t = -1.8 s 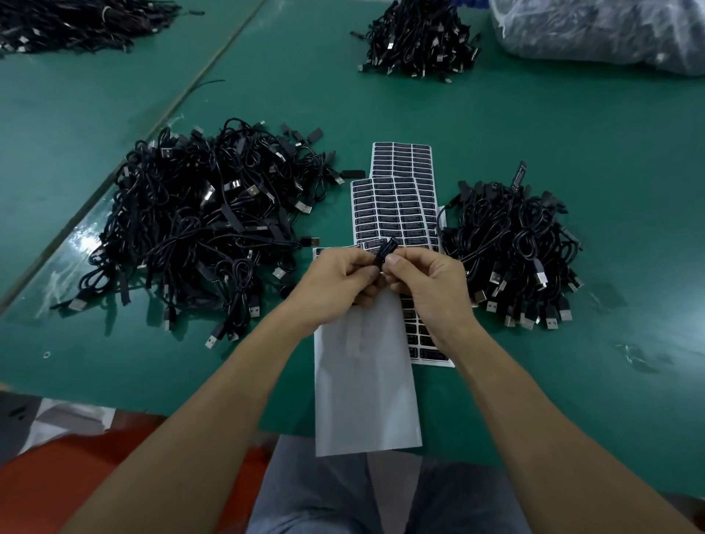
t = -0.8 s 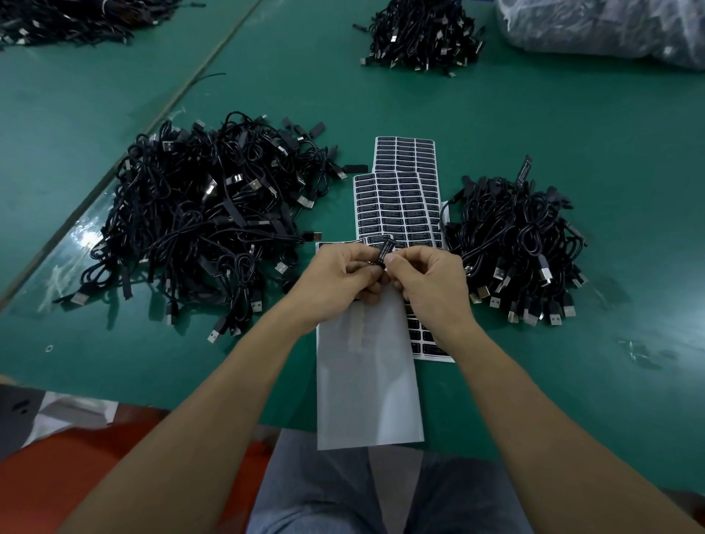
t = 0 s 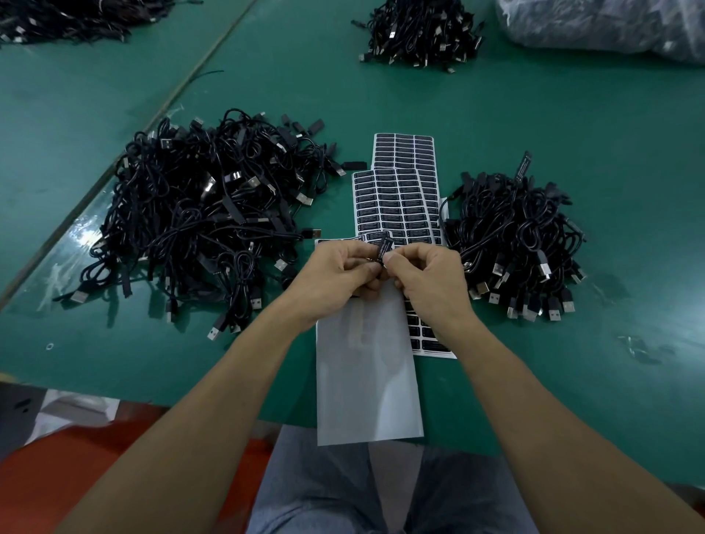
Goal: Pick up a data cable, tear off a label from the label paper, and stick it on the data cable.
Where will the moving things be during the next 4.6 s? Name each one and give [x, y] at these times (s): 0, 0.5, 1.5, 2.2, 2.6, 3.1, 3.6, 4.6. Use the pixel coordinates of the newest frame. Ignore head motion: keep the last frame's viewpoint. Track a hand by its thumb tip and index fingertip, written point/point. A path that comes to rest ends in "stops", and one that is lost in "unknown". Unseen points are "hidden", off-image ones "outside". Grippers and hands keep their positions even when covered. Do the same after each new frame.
right hand: [385, 256]/[382, 264] [385, 256]/[383, 263] [386, 255]/[383, 267] [383, 260]/[380, 265] [381, 256]/[390, 266] [393, 248]/[391, 251] stops

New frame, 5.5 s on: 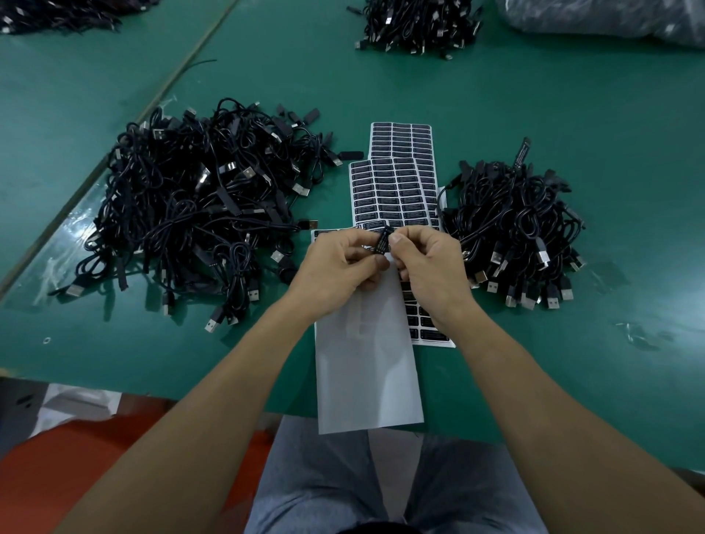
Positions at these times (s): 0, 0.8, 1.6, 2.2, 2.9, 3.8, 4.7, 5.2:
black USB data cable: [378, 247] [379, 247] [380, 247] [380, 242] [375, 215] [512, 188] [519, 206] [519, 206]
black USB data cable: hidden hidden hidden hidden hidden hidden [289, 190] [284, 160]
partly used label sheet: [366, 331] [366, 331] [366, 331] [366, 331] [366, 331] [366, 331] [359, 316] [356, 318]
small black label: [383, 238] [385, 238] [386, 238] [384, 234] [379, 210] hidden hidden hidden
left hand: [385, 259]/[389, 245] [384, 259]/[387, 243] [383, 256]/[386, 249] [380, 245]/[390, 252] [372, 223]/[370, 235] [315, 220]/[314, 232] [292, 183]/[282, 180] [255, 125]/[263, 134]
right hand: [392, 235]/[386, 243] [393, 235]/[389, 245] [393, 236]/[388, 244] [389, 235]/[412, 227] [396, 218]/[380, 228] [514, 148]/[511, 149] [380, 273]/[378, 254] [373, 275]/[376, 249]

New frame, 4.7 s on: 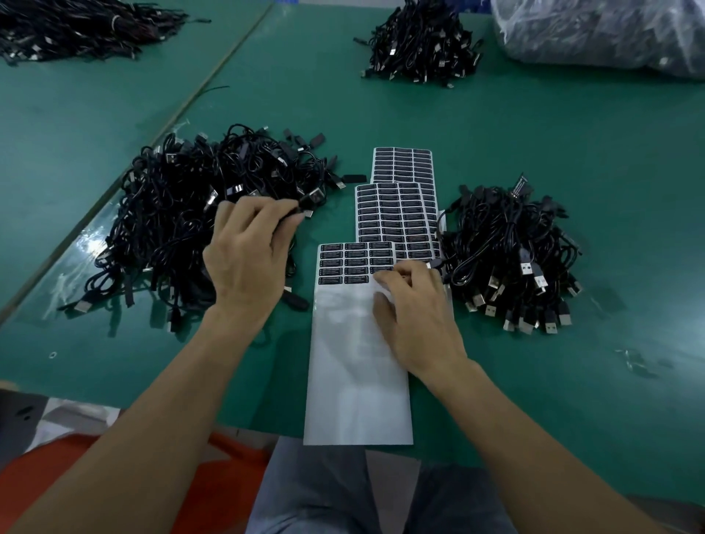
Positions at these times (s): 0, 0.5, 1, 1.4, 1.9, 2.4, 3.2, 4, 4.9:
black USB data cable: [293, 214] [289, 187] [366, 218] [416, 239] [432, 231] [353, 277] [385, 269] [398, 246] [380, 260]
black USB data cable: hidden [290, 308] [313, 328] [318, 339] [306, 334] [299, 337] stops
partly used label sheet: [358, 338] [355, 339] [356, 352] [360, 371] [360, 358] [359, 359] [386, 333] [380, 336] [378, 336]
left hand: [295, 208]/[287, 204] [263, 155]/[269, 163] [363, 198]/[360, 205] [376, 284]/[360, 243] [295, 269]/[312, 266] [341, 287]/[306, 267] [344, 283]/[313, 265] [360, 295]/[345, 280] [335, 249]/[322, 245]
right hand: [381, 295]/[379, 276] [374, 297]/[376, 271] [348, 297]/[364, 247] [390, 234]/[375, 245] [435, 201]/[416, 226] [374, 293]/[365, 249] [395, 280]/[414, 289] [408, 266]/[408, 276] [390, 266]/[383, 254]

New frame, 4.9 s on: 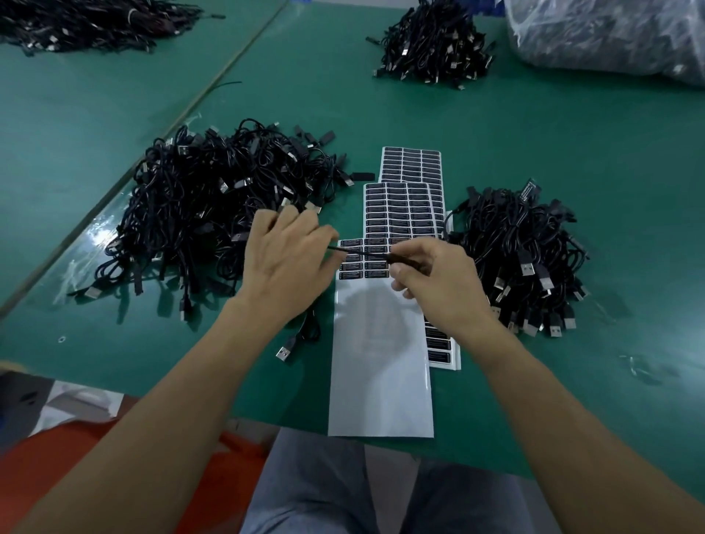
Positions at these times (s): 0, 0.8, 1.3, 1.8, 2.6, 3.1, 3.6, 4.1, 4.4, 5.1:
black USB data cable: [386, 258] [360, 255] [357, 262] [359, 275] [356, 278] [354, 275] [343, 265] [343, 267] [342, 267] [355, 260]
partly used label sheet: [381, 333] [381, 333] [374, 334] [367, 336] [364, 336] [364, 337] [361, 341] [360, 342] [360, 341] [367, 343]
small black label: hidden hidden [393, 255] [395, 260] [391, 261] [392, 262] [372, 267] [367, 263] [368, 263] [391, 251]
left hand: [341, 246]/[329, 242] [363, 250]/[358, 263] [352, 265]/[369, 268] [388, 278]/[379, 273] [377, 274]/[374, 282] [372, 271]/[373, 283] [364, 256]/[379, 267] [366, 256]/[366, 264] [363, 257]/[367, 271] [352, 259]/[372, 247]
right hand: [395, 265]/[389, 252] [393, 262]/[403, 232] [387, 274]/[386, 269] [387, 278]/[397, 269] [381, 278]/[394, 264] [385, 279]/[398, 260] [387, 287]/[395, 253] [370, 266]/[375, 266] [369, 262]/[376, 262] [392, 250]/[390, 254]

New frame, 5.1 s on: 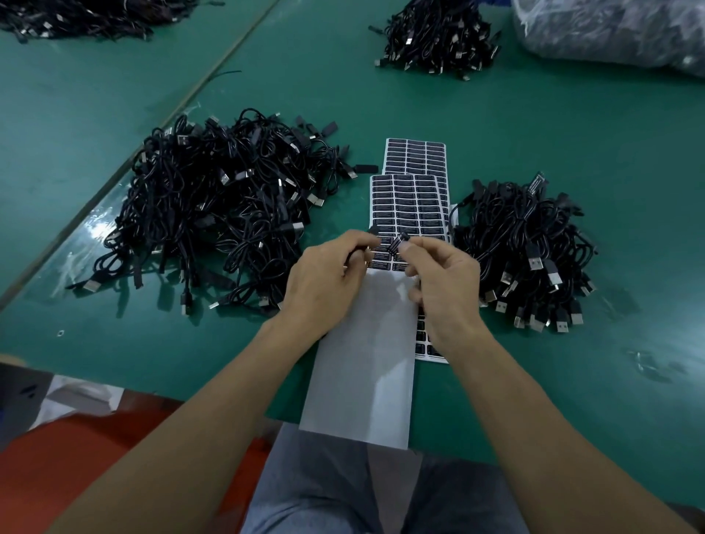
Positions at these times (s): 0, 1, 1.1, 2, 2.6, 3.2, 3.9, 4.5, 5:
black USB data cable: [359, 253] [383, 263] [383, 264] [385, 264] [387, 261] stops
left hand: [356, 253]/[377, 240] [385, 273]/[400, 255] [385, 272]/[399, 255] [385, 276]/[393, 260] [385, 274]/[395, 262] [385, 274]/[395, 262] [384, 262]/[393, 263] [382, 262]/[392, 263] [389, 263]/[398, 266]
right hand: [398, 244]/[396, 247] [395, 254]/[393, 255] [395, 255]/[394, 255] [397, 255]/[392, 257] [400, 253]/[393, 256] [398, 253]/[392, 256] [395, 254]/[391, 254] [392, 253]/[414, 246] [399, 239]/[389, 250]

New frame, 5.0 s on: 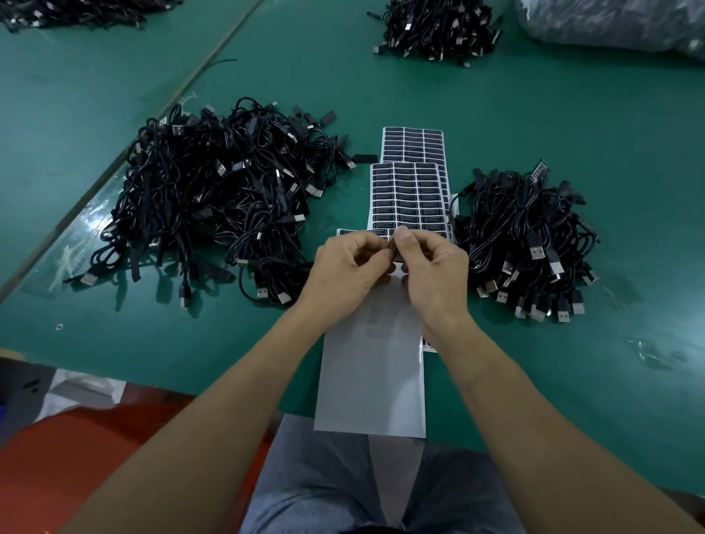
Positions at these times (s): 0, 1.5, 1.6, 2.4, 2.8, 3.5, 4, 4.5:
black USB data cable: [391, 249] [539, 189] [521, 195] [539, 227] stops
black USB data cable: [318, 312] [318, 312] [318, 312] [324, 283] [333, 219] [327, 243] [334, 215] [342, 249]
left hand: [389, 253]/[397, 255] [310, 240]/[279, 214] [319, 247]/[296, 225] [334, 233]/[308, 263] [311, 170]/[306, 198] [304, 221]/[308, 182] [334, 201]/[349, 215] [329, 249]/[341, 253]
right hand: [398, 228]/[388, 240] [528, 173]/[522, 186] [505, 183]/[529, 161] [376, 253]/[373, 258] [346, 256]/[338, 253] [366, 269]/[361, 256] [369, 268]/[409, 219] [368, 273]/[392, 218]

